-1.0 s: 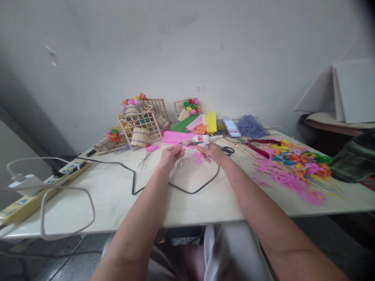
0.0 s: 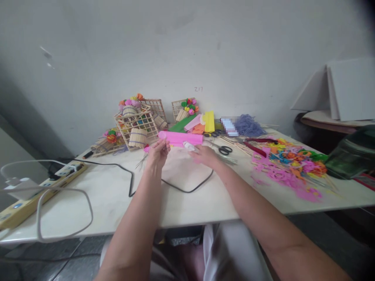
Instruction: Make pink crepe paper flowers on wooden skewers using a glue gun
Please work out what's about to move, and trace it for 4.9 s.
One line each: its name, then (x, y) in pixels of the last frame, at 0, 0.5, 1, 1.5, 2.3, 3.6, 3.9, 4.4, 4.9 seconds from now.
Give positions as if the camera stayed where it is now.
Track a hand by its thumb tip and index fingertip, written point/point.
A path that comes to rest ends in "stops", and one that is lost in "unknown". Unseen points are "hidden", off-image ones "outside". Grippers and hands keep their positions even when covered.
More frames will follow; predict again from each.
white hot glue gun: (190, 148) (179, 160) (192, 162) stops
skewer with pink paper flower: (165, 144) (172, 145) (180, 149) (180, 150) (181, 151) (181, 150) (181, 151) (183, 148) (196, 145)
wooden skewer: hidden hidden hidden hidden hidden hidden (220, 142) (215, 155) (201, 157)
left hand: (168, 141)/(168, 139) (174, 141)/(173, 140) (181, 145)/(181, 146) (181, 147)/(181, 147) (182, 147)/(181, 147) (182, 147)/(181, 147) (182, 147)/(182, 147) (184, 145)/(184, 145) (198, 144)/(198, 144)
right hand: (190, 152)/(194, 152) (182, 165)/(182, 158) (214, 152)/(214, 152) (214, 153)/(215, 153) (215, 150)/(214, 151) (217, 149)/(214, 149) (215, 145)/(213, 146) (209, 143)/(208, 144) (199, 149)/(198, 149)

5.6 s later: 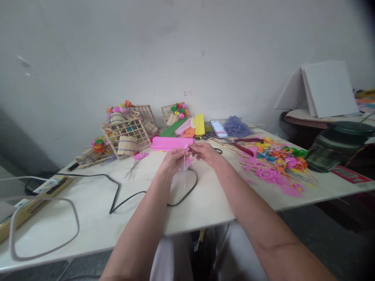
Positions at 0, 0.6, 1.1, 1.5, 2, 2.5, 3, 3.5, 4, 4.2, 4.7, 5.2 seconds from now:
skewer with pink paper flower: (185, 155) (188, 156) (188, 155) (184, 153) (177, 149) stops
left hand: (186, 152)/(186, 151) (189, 153)/(189, 152) (189, 152)/(190, 151) (184, 149)/(184, 148) (181, 147)/(178, 146) (178, 146)/(177, 145) stops
right hand: (191, 148)/(189, 149) (190, 148)/(191, 149) (189, 146)/(191, 147) (191, 145)/(190, 148) (183, 160)/(187, 162) (199, 155)/(199, 157) (205, 160)/(202, 158) (205, 158)/(203, 157) (203, 159)/(201, 157) (202, 158)/(201, 157) (192, 158)/(194, 157) (192, 159)/(193, 159)

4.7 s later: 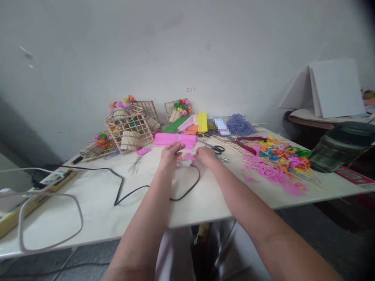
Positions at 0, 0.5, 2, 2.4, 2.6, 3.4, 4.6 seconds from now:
skewer with pink paper flower: (179, 145) (179, 144) (184, 147) (185, 147) (186, 151) (193, 150) (194, 151)
left hand: (181, 143)/(180, 143) (181, 143)/(180, 143) (186, 145)/(186, 144) (186, 145)/(186, 144) (187, 147)/(186, 146) (191, 152)/(192, 152) (193, 154)/(195, 153)
right hand: (194, 155)/(197, 154) (194, 156)/(195, 155) (190, 147)/(189, 148) (190, 146)/(192, 145) (195, 143)/(197, 142) (198, 142)/(198, 141) (196, 142)/(196, 139)

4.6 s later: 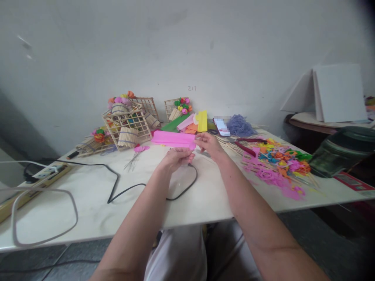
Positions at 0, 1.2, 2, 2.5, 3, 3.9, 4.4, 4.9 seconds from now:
right hand: (195, 141)/(195, 138) (191, 142)/(192, 146) (191, 144)/(194, 147) (193, 141)/(193, 144) (198, 136)/(194, 143) (194, 139)/(191, 144) stops

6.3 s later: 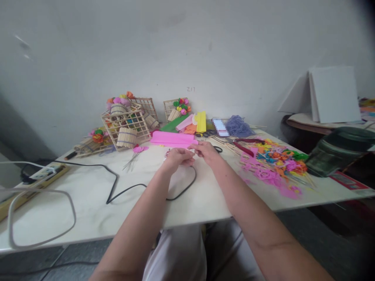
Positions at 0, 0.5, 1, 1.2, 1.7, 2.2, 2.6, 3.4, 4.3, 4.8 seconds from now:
white hot glue gun: hidden (176, 163) (176, 163) (176, 163) (176, 163) (176, 163) (176, 163) (176, 163) (170, 163) (166, 163)
skewer with pink paper flower: (192, 150) (190, 143) (150, 147) (137, 148) (133, 156) stops
wooden skewer: hidden hidden hidden hidden hidden (187, 147) (187, 146) (180, 143) hidden hidden
right hand: (190, 145)/(191, 147) (194, 140)/(192, 139) (190, 146)/(192, 149) (190, 147)/(193, 150) (191, 147)/(191, 144) (191, 145)/(190, 142) (191, 144)/(189, 142) (193, 141)/(191, 142) (173, 164)/(177, 160) (165, 164)/(169, 162)

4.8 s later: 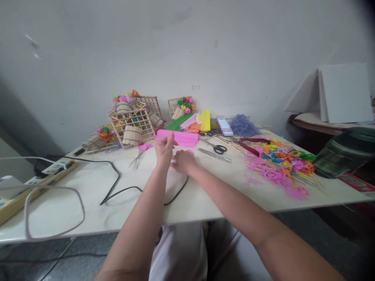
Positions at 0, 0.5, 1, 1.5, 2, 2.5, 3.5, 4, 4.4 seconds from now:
white hot glue gun: (173, 161) (161, 162) stops
right hand: (171, 161)/(175, 159) (196, 152)/(195, 150) (193, 160)/(193, 157) (194, 159)/(192, 158) (193, 159)/(193, 158) (196, 153)/(194, 154) (197, 143)/(197, 146) unknown

